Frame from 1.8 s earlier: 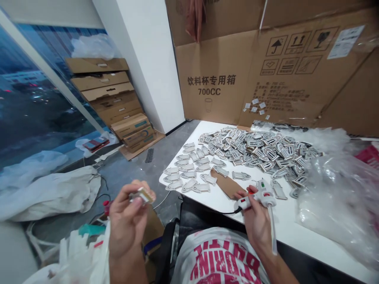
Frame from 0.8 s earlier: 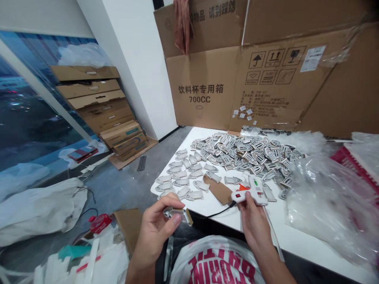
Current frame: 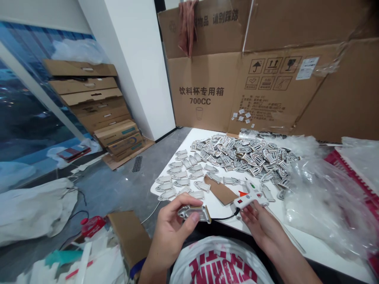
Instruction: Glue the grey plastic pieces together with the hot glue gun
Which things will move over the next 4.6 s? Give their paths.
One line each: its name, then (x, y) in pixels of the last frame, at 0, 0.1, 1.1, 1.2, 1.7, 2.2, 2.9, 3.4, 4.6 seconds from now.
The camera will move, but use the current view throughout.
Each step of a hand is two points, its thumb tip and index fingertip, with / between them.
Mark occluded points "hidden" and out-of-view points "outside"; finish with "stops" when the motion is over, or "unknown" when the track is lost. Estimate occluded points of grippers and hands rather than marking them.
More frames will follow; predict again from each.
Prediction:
grey arch-shaped plastic piece: (194, 213) (194, 213) (197, 212) (198, 213) (193, 209) (188, 206) (181, 202) (196, 210) (208, 209)
left hand: (200, 211)/(200, 207) (199, 211)/(200, 207) (203, 210)/(201, 202) (203, 211)/(202, 204) (198, 207)/(197, 201) (192, 202)/(191, 198) (189, 200)/(180, 192) (202, 212)/(195, 197) (165, 198)/(166, 207)
right hand: (252, 198)/(251, 200) (252, 199)/(252, 202) (212, 211)/(210, 212) (213, 211)/(212, 215) (217, 206)/(218, 215) (193, 233)/(196, 240) (238, 187)/(238, 189) (206, 221)/(205, 200) (219, 214)/(216, 195)

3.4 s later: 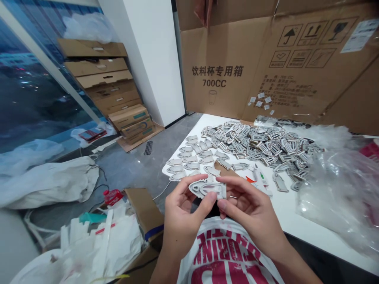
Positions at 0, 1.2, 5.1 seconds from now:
grey arch-shaped plastic piece: (208, 189) (221, 189) hidden
grey arch-shaped plastic piece: (222, 155) (222, 155) (220, 148)
left hand: (214, 192)/(206, 178) (178, 176)/(178, 185) (211, 153)/(219, 148)
right hand: (219, 200)/(218, 181) (233, 195)/(229, 178) unknown

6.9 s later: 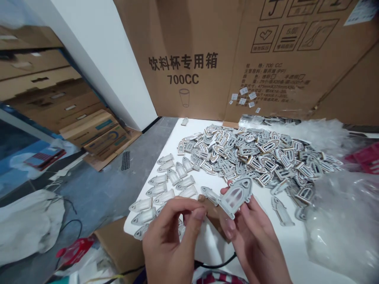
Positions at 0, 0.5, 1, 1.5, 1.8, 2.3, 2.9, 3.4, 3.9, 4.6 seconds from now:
grey arch-shaped plastic piece: (236, 196) (234, 199) (230, 200) (236, 200) (237, 201) (237, 212) (231, 219) (232, 204) (230, 207) (232, 215)
left hand: (199, 207)/(200, 214) (199, 210)/(201, 210) (221, 226)/(232, 220) (217, 224)/(227, 229) (211, 220)/(216, 228) (220, 218)/(217, 217) (213, 216)/(216, 227) (199, 213)/(204, 229) (221, 236)/(237, 228) (229, 248)/(237, 255)
right hand: (241, 202)/(230, 192) (242, 199)/(227, 198) (235, 210)/(230, 192) (238, 207)/(231, 190) (239, 208)/(233, 192) (232, 218)/(233, 198) (224, 224)/(229, 209) (234, 208)/(228, 196) (238, 211)/(227, 199) (241, 216)/(225, 207)

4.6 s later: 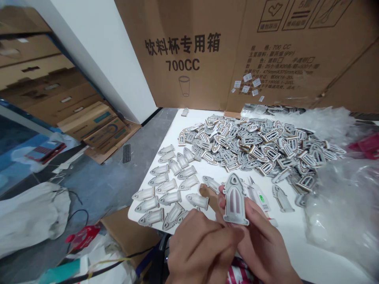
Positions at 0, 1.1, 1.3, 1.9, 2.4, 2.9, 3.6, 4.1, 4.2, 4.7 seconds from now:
grey arch-shaped plastic piece: (235, 200) (223, 205) (226, 205) (228, 207) (229, 201) (227, 200) (237, 195) (246, 206) (248, 207) (248, 209)
left hand: (231, 231)/(240, 237) (219, 198)/(214, 195) (213, 199)/(214, 193) (220, 229)/(227, 200) (219, 256)/(231, 268) (223, 226)/(227, 223) (220, 221)/(229, 222) (224, 219)/(230, 223) (227, 220)/(230, 224) (215, 207)/(214, 214)
right hand: (244, 201)/(227, 193) (229, 203)/(217, 202) (232, 205)/(222, 205) (234, 204)/(222, 203) (234, 197)/(220, 205) (234, 200)/(225, 191) (235, 201)/(236, 189) (241, 216)/(248, 195) (243, 217)/(250, 196) (245, 220)/(249, 195)

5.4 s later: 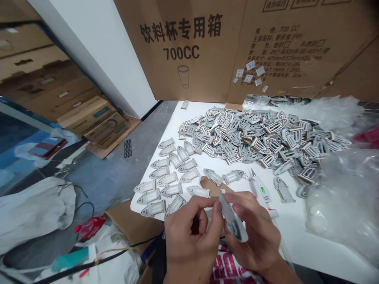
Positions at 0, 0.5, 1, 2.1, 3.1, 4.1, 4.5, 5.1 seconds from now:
grey arch-shaped plastic piece: (233, 218) (235, 206) (241, 201) (239, 201) (238, 204) (232, 207) (233, 204) (237, 202)
left hand: (215, 204)/(218, 213) (214, 200)/(217, 211) (218, 198)/(214, 213) (210, 211)/(220, 211) (215, 210)/(221, 212) (210, 214)/(214, 222) (211, 216)/(215, 225) (212, 212)/(217, 224)
right hand: (226, 231)/(237, 210) (228, 219)/(238, 197) (234, 211)/(247, 191) (236, 213)/(242, 189) (236, 216)/(240, 192) (231, 220)/(233, 196) (235, 216)/(234, 190) (242, 212)/(236, 187)

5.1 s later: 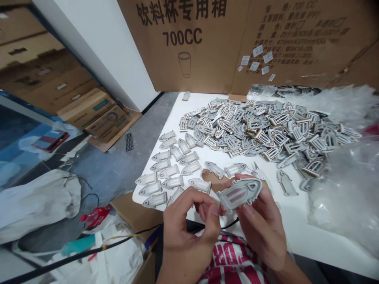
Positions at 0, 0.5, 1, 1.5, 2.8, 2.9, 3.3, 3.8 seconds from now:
grey arch-shaped plastic piece: (240, 194) (235, 206) (226, 211) (240, 197) (231, 193) (233, 194) (237, 195) (241, 192)
left hand: (213, 203)/(218, 216) (218, 202)/(221, 210) (212, 203)/(213, 215) (211, 199)/(217, 207) (215, 207)/(222, 209) (214, 208)/(222, 210) (214, 212)/(222, 214) (210, 212)/(215, 219)
right hand: (244, 204)/(239, 179) (232, 219)/(233, 196) (229, 221)/(225, 203) (237, 210)/(243, 186) (232, 202)/(230, 180) (234, 205)/(234, 182) (236, 207)/(238, 181) (240, 202)/(242, 180)

